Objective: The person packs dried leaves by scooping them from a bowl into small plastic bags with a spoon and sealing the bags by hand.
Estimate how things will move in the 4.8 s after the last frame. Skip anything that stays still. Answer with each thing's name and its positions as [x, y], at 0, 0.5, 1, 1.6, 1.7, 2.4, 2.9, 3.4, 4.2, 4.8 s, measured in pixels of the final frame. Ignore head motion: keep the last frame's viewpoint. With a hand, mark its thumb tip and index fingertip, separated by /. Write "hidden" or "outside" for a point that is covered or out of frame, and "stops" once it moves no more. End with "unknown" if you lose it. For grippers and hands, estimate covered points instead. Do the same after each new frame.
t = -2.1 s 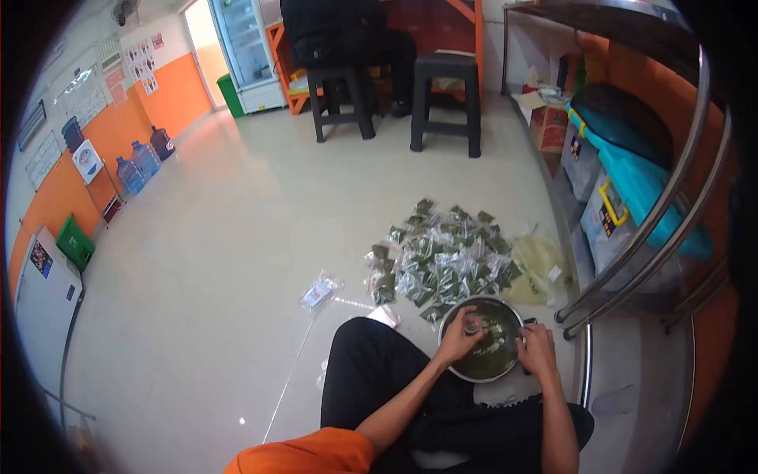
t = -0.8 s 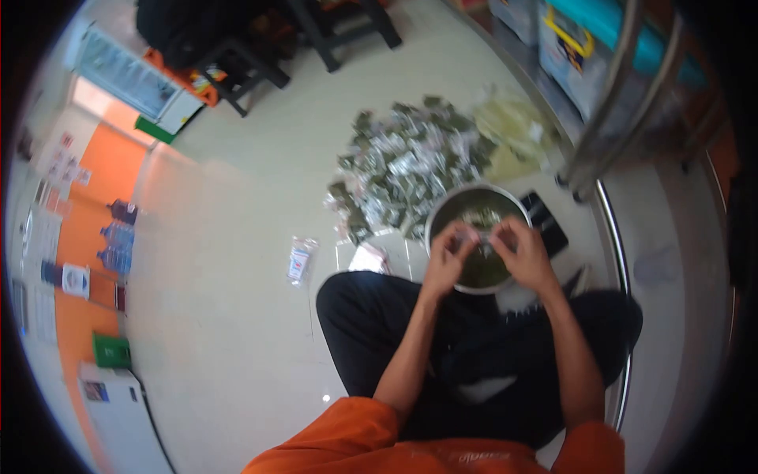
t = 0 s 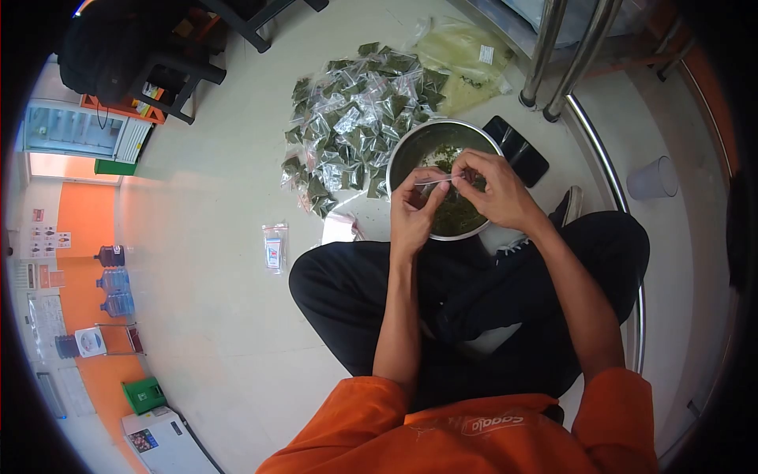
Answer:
small clear zip bag: [443, 190] [444, 188] [445, 186] [459, 181] [455, 186] [429, 168] hidden hidden hidden hidden
left hand: [447, 183]/[444, 180] [445, 186]/[443, 183] [438, 184]/[441, 177] [433, 178]/[442, 176] [431, 182]/[439, 178] [404, 170]/[405, 168] [438, 179]/[435, 174] [438, 160]/[411, 142] [413, 157]/[416, 161] [426, 152]/[430, 154]
right hand: [456, 182]/[460, 177] [456, 182]/[459, 176] [456, 186]/[459, 180] [466, 171]/[464, 166] [465, 173]/[463, 169] [437, 156]/[435, 153] [323, 126]/[317, 103] [320, 231]/[314, 228] [320, 233]/[317, 230] [328, 239]/[324, 237]

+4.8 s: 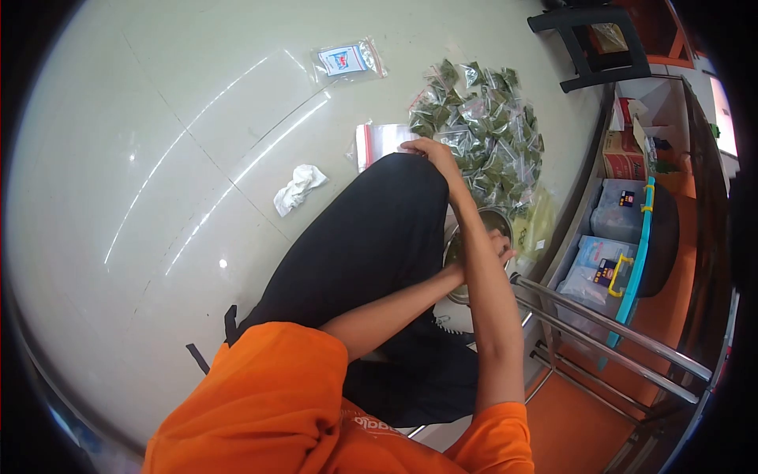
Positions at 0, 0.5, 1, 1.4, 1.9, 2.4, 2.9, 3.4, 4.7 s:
small clear zip bag: [391, 141] [445, 146] [522, 307] [515, 301] [503, 282] [505, 284] [504, 284] [498, 281] [491, 287]
left hand: [513, 254]/[503, 249] [508, 255]/[499, 253] [519, 300]/[515, 301] [503, 287]/[502, 282] [499, 281]/[500, 272] [507, 286]/[509, 266] [509, 283]/[502, 284] [499, 282]/[484, 283] [489, 289]/[509, 287]
right hand: [408, 159]/[403, 148] [464, 144]/[453, 144] [535, 299]/[532, 296] [540, 306]/[546, 302] [507, 300]/[514, 296] [512, 301]/[510, 295] [514, 295]/[510, 292] [507, 293]/[503, 294] [487, 287]/[491, 280]

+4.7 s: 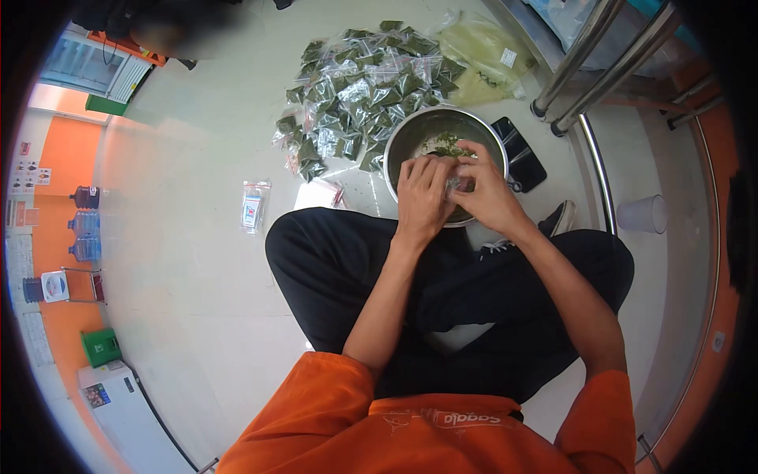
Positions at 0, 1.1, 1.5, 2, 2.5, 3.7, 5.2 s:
small clear zip bag: [454, 182] [402, 161] [403, 158] [398, 157] [396, 158] [397, 157] [451, 170]
dark spoon: hidden [465, 165] [468, 154] [473, 181] [476, 163] [500, 164] [460, 170]
left hand: [454, 187]/[454, 164] [412, 154]/[389, 162] [414, 151]/[398, 157] [407, 152]/[394, 154] [405, 151]/[394, 158] [413, 154]/[393, 162] [458, 182]/[445, 157]
right hand: [446, 189]/[449, 178] [506, 175]/[480, 163] [508, 173]/[483, 160] [505, 192]/[495, 179] [506, 167]/[492, 165] [525, 164]/[519, 167] [491, 172]/[479, 161]

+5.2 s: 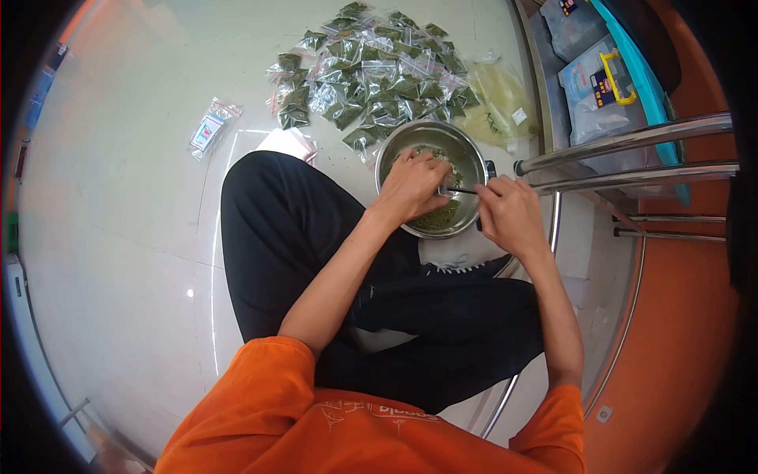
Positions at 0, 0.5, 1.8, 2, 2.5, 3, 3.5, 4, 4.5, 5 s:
small clear zip bag: [444, 186] [442, 175] [460, 193] [458, 195] [460, 196] [461, 195] [461, 188] [439, 135] [325, 94] hidden
dark spoon: [459, 191] [468, 178] [441, 203] stops
left hand: [444, 199]/[445, 172] [454, 185]/[444, 160] [463, 186]/[461, 182] [463, 186]/[460, 184] [462, 187]/[461, 182] [454, 179]/[454, 175] [456, 176]/[454, 172] [404, 123]/[409, 128] [301, 77]/[277, 72] [293, 83]/[292, 83]
right hand: [486, 206]/[480, 192] [515, 201]/[503, 177] [476, 188]/[476, 185] [471, 190]/[473, 190] [473, 191]/[474, 190] [470, 192]/[472, 193] [476, 192]/[476, 191] [463, 118]/[460, 113] [313, 106]/[313, 85] [272, 144]/[266, 132]

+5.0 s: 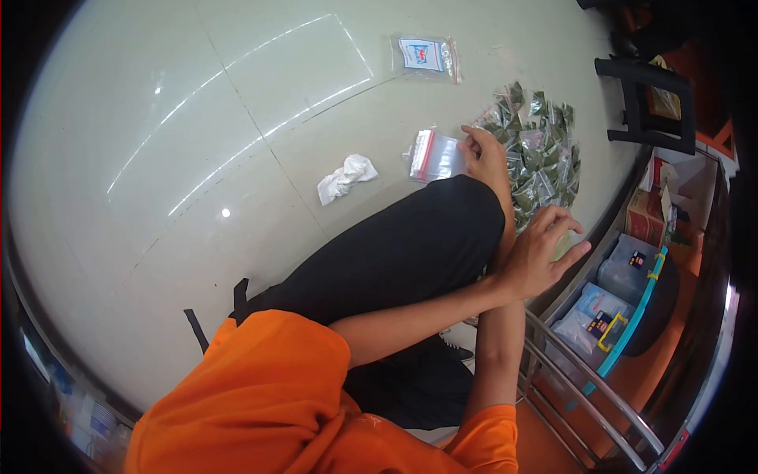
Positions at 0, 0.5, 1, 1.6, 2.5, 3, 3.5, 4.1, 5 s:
small clear zip bag: [438, 156] [445, 144] [455, 151] [536, 337] [515, 331] [511, 325] [510, 319] [510, 323] [517, 304]
left hand: [583, 247]/[576, 231] [580, 244]/[573, 238] [579, 245]/[573, 238] [535, 337]/[533, 332] [518, 334]/[514, 329] [521, 327]/[511, 323] [516, 314]/[504, 309] [495, 323]/[523, 319] [522, 315]/[521, 304]
right hand: [456, 148]/[462, 132] [471, 141]/[473, 131] [490, 161]/[490, 150] [545, 338]/[547, 333] [525, 347]/[527, 342] [521, 333]/[520, 331] [514, 330]/[520, 322] [502, 328]/[510, 322] [519, 329]/[523, 320]

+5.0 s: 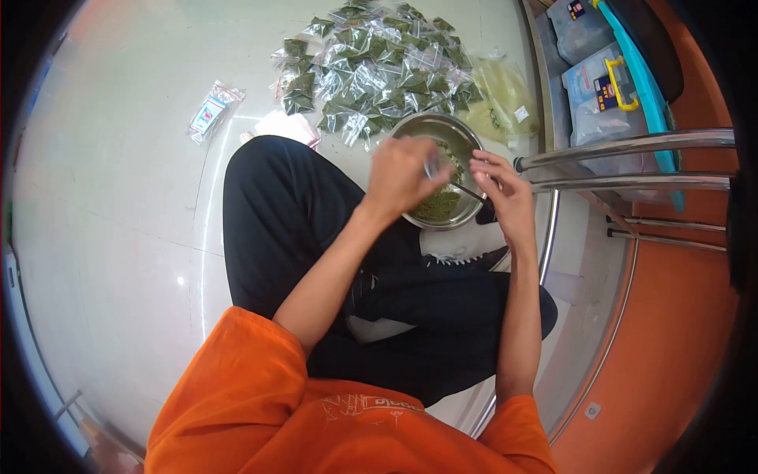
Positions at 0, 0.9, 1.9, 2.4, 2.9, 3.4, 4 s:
small clear zip bag: [436, 166] [404, 143] [409, 142] [403, 140] [410, 132] [421, 143] [434, 157]
dark spoon: [464, 190] [439, 187] [468, 174] [452, 198] [470, 195] [470, 191] [489, 176]
left hand: [450, 169]/[432, 161] [422, 146]/[405, 151] [425, 148]/[408, 153] [423, 143]/[401, 149] [443, 141]/[400, 136] [447, 153]/[417, 142] [446, 172]/[432, 146]
right hand: [468, 184]/[467, 171] [474, 204]/[457, 186] [494, 195]/[485, 181] [461, 203]/[452, 200] [486, 204]/[484, 209] [486, 201]/[485, 208] [509, 189]/[503, 195]

